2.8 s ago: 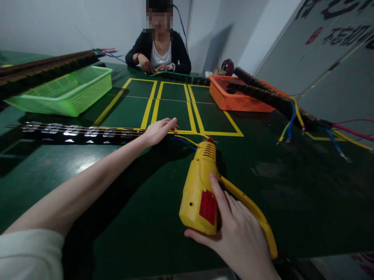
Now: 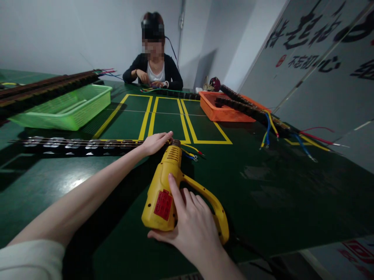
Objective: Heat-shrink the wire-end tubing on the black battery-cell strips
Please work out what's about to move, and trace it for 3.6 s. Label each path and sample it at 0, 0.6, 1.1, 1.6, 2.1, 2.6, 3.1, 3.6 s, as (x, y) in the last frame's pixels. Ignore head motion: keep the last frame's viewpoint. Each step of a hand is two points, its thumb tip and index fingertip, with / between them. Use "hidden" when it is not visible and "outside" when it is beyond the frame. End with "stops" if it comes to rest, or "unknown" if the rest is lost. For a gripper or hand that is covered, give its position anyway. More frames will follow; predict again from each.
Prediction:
yellow heat gun: (164, 187) (190, 196) (170, 188) (149, 179) stops
black battery-cell strip with colored wires: (96, 146) (97, 148) (110, 146) (110, 146) (120, 145) (175, 97) (252, 67) (227, 98)
left hand: (173, 131)/(172, 142) (172, 131)/(174, 138) (139, 117)/(142, 122) (91, 100)/(96, 108) (94, 103)/(98, 110) (109, 109)/(112, 113) (95, 107)/(98, 112) (75, 106)/(78, 110)
right hand: (148, 239)/(172, 173) (180, 231)/(202, 182) unknown

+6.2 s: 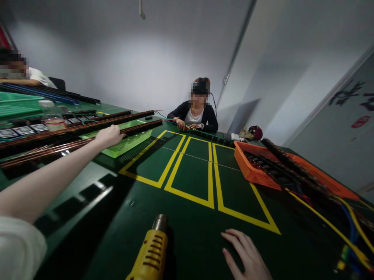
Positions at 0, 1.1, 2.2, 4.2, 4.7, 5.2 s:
yellow heat gun: (151, 255) (151, 255) (151, 255) (151, 255) (151, 255) outside
black battery-cell strip with colored wires: (96, 141) (85, 205) (104, 185) (123, 192) (85, 197) (68, 184)
left hand: (130, 132)/(124, 132) (92, 210)/(107, 199) (142, 197)/(145, 197) (187, 201)/(194, 192) (173, 195)/(177, 186) (151, 193)/(158, 184)
right hand: (226, 248)/(220, 236) (230, 245)/(227, 229) (207, 278)/(198, 261) unknown

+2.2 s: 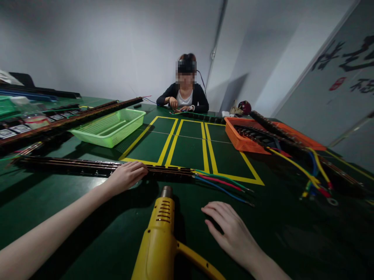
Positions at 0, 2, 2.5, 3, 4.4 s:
yellow heat gun: (158, 243) (158, 243) (158, 243) (193, 226) (205, 243)
black battery-cell strip with colored wires: (108, 168) (128, 175) (93, 183) (74, 172) (101, 170)
left hand: (146, 175)/(148, 175) (186, 172)/(192, 165) (174, 170)/(176, 162) (154, 171)/(158, 163) (152, 170)/(157, 163)

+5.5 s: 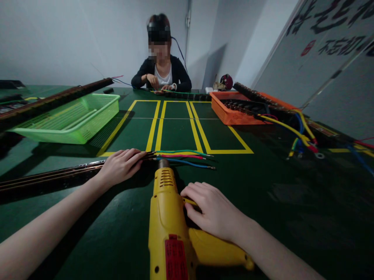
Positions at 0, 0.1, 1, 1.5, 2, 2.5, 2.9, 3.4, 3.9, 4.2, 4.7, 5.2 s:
yellow heat gun: (168, 226) (170, 225) (212, 227) (170, 221) (173, 220) (204, 224) (204, 222) (191, 224) (180, 226) (171, 230) (156, 235) (201, 234)
black battery-cell strip with colored wires: (70, 177) (68, 176) (80, 174) (71, 176) (72, 176) (75, 175) (75, 177) (71, 177) (66, 179) (67, 181) (63, 183) (71, 181)
left hand: (141, 162)/(147, 153) (142, 161)/(147, 152) (163, 160)/(162, 156) (158, 158)/(161, 155) (157, 157)/(159, 156) (159, 158)/(162, 154) (159, 157)/(163, 154) (157, 157)/(164, 153) (157, 159)/(164, 151) (158, 160)/(163, 158) (157, 160)/(161, 158) (156, 160)/(154, 158)
right hand: (186, 204)/(182, 202) (189, 206)/(181, 201) (230, 214)/(223, 213) (187, 198)/(182, 196) (190, 200)/(186, 199) (222, 206)/(219, 206) (229, 255)/(221, 225) unknown

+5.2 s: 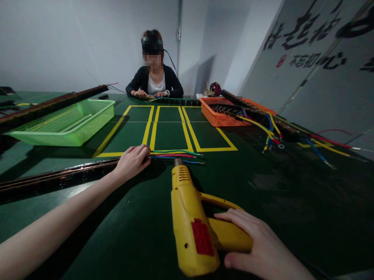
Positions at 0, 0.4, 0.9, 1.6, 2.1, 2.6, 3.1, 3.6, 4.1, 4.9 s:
yellow heat gun: (191, 218) (208, 216) (201, 214) (155, 216) (143, 216) (182, 214) (215, 216) (188, 211) (144, 214) (182, 212)
left hand: (150, 158)/(148, 156) (150, 158)/(150, 156) (155, 161)/(156, 150) (152, 159)/(155, 150) (149, 162)/(155, 149) (150, 158)/(155, 149) (153, 159)/(154, 155) stops
right hand: (218, 262)/(216, 217) (254, 241)/(251, 206) (247, 248)/(239, 206) (198, 257)/(198, 203) (179, 255)/(177, 216) (222, 247)/(216, 210) (260, 253)/(252, 227) (226, 252)/(222, 223) (173, 256)/(180, 222) (220, 246)/(215, 219)

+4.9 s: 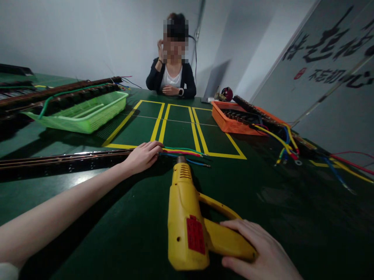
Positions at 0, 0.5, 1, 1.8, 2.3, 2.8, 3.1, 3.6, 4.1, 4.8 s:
yellow heat gun: (186, 215) (195, 215) (204, 214) (148, 210) (166, 214) (218, 225) (224, 226) (197, 212) (157, 208) (167, 215)

